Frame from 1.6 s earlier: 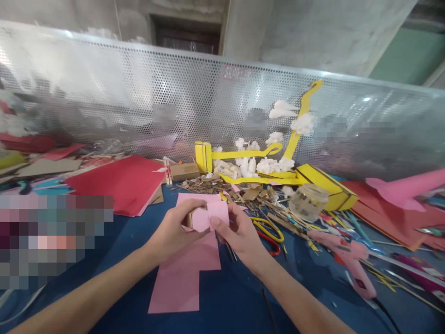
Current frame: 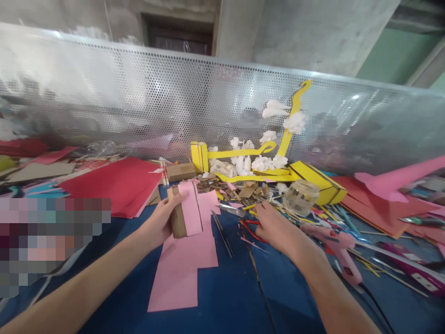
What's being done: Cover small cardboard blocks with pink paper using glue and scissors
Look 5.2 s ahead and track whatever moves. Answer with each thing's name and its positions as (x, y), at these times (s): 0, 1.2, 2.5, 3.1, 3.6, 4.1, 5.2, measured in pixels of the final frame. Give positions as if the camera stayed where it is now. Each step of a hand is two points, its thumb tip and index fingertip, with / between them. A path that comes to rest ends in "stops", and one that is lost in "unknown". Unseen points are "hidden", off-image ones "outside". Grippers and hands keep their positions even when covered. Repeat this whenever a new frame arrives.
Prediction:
cardboard block partly covered in pink paper: (186, 211) (184, 210) (188, 220) (186, 221) (187, 225) (184, 227) hidden
scissors with red and yellow handles: (245, 219) (238, 208) (233, 216) (235, 217) (235, 218) (230, 218) (241, 210)
left hand: (190, 191)/(191, 191) (178, 187)/(199, 200) (189, 196)/(203, 209) (190, 194)/(203, 209) (194, 197)/(203, 216) (195, 199)/(203, 218) unknown
right hand: (263, 225)/(253, 219) (226, 214)/(237, 208) (227, 224)/(238, 225) (228, 223)/(245, 230) (223, 230)/(233, 215) (229, 226)/(227, 220) (231, 219)/(238, 207)

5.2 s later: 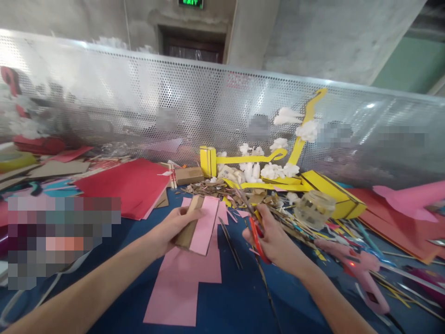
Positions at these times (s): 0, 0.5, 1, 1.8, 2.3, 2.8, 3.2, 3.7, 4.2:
cardboard block partly covered in pink paper: hidden (196, 230) (194, 228) (194, 226) (195, 224) (195, 217) stops
scissors with red and yellow handles: (252, 219) (244, 224) (243, 224) (254, 215) (247, 220) (244, 226) stops
right hand: (241, 228)/(248, 216) (243, 232)/(241, 217) (243, 231)/(244, 230) (245, 217)/(249, 221) (237, 230)/(244, 223) (245, 228)/(244, 217) (243, 229)/(244, 221) (243, 231)/(243, 221) (248, 229)/(246, 224)

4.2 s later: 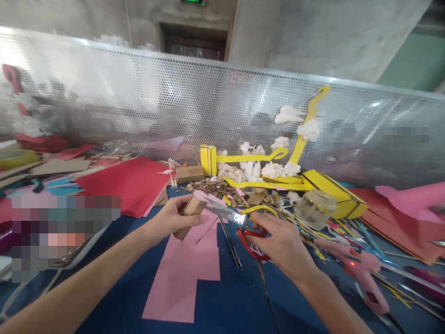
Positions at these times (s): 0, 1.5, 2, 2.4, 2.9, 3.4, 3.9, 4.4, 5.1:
cardboard block partly covered in pink paper: (195, 216) (198, 218) (208, 217) (199, 223) (203, 221) (198, 225) (198, 221) (198, 228) (198, 229)
scissors with red and yellow handles: (245, 224) (252, 221) (260, 219) (248, 219) (247, 219) (250, 220) (252, 222) (239, 225) (237, 224)
left hand: (209, 218)/(205, 210) (206, 217)/(194, 196) (217, 228)/(208, 205) (205, 202)/(209, 210) (206, 203)/(212, 211) (206, 205)/(216, 212) (199, 198)/(216, 208) (201, 200)/(217, 215) (202, 202)/(216, 220)
right hand: (248, 227)/(245, 223) (235, 226)/(247, 230) (248, 218)/(248, 224) (235, 222)/(241, 229) (232, 223)/(242, 230) (234, 226)/(242, 230) (238, 225)/(241, 221) (234, 231)/(238, 222) (236, 233)/(237, 229)

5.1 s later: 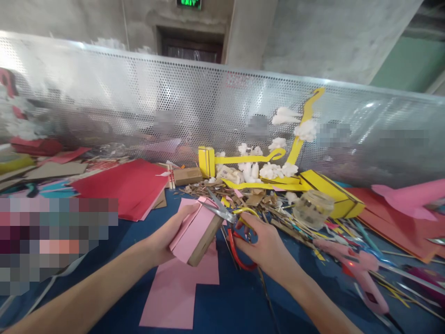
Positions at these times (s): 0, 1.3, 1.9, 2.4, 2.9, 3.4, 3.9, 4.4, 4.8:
cardboard block partly covered in pink paper: (196, 232) (196, 226) (195, 223) (197, 221) (197, 221) (197, 221) (195, 220) (197, 213) (200, 219)
scissors with red and yellow handles: (236, 225) (261, 215) (242, 225) (240, 228) (242, 229) (244, 229) (253, 220) (234, 229) (232, 231)
left hand: (200, 204)/(215, 222) (203, 203)/(210, 216) (208, 219)/(207, 198) (212, 224)/(210, 201) (212, 226)/(207, 199) (210, 222)/(207, 200) (207, 211)/(205, 203) (208, 223)/(200, 192) (211, 228)/(206, 197)
right hand: (235, 235)/(236, 231) (265, 209)/(245, 222) (234, 233)/(239, 217) (235, 236)/(238, 223) (236, 235)/(240, 232) (233, 236)/(258, 244) (236, 228)/(243, 225) (229, 237)/(233, 225) (227, 241)/(231, 233)

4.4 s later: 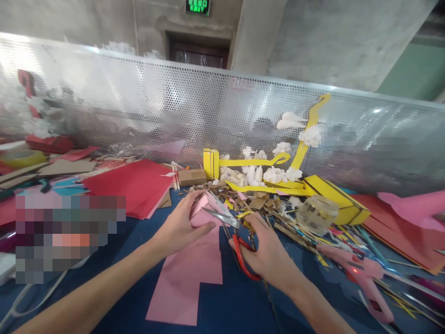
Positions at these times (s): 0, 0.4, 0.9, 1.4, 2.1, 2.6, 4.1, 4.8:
cardboard block partly covered in pink paper: (202, 213) (205, 220) (205, 221) (206, 220) (208, 220) (203, 229) (210, 224) (206, 224)
scissors with red and yellow handles: (238, 231) (236, 233) (236, 233) (238, 232) (247, 230) (245, 230) stops
left hand: (213, 224)/(206, 193) (215, 229)/(212, 199) (215, 229)/(210, 199) (215, 229)/(210, 202) (209, 212)/(214, 203) (205, 203)/(210, 205) (211, 219)/(214, 219) (207, 215)/(214, 203)
right hand: (233, 238)/(237, 226) (231, 242)/(235, 234) (230, 243)/(236, 239) (232, 239)/(240, 243) (237, 237)/(247, 225) (235, 230)/(242, 225) (235, 225)/(242, 225) (233, 226)/(237, 227)

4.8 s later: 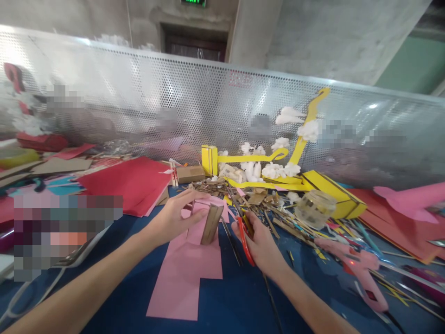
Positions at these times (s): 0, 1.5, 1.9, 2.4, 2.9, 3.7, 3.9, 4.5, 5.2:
cardboard block partly covered in pink paper: (205, 221) (186, 204) (186, 202) (180, 197) (181, 198) (180, 197) (179, 197) (167, 186) (175, 230)
notched pink paper sheet: (188, 259) (188, 259) (188, 259) (188, 259) (188, 259) (182, 255) (184, 253) (204, 213) (203, 227)
left hand: (206, 211)/(213, 199) (187, 186)/(181, 184) (187, 185)/(181, 182) (179, 180)/(174, 178) (180, 181)/(175, 177) (177, 180)/(173, 177) (177, 180)/(173, 177) (166, 169)/(171, 177) (184, 206)/(185, 203)
right hand: (232, 222)/(237, 223) (249, 225)/(249, 218) (220, 255)/(217, 240) outside/(197, 333) outside/(187, 317) (191, 323)/(185, 294) (192, 311)/(188, 301) (225, 225)/(217, 219) (225, 233)/(205, 222)

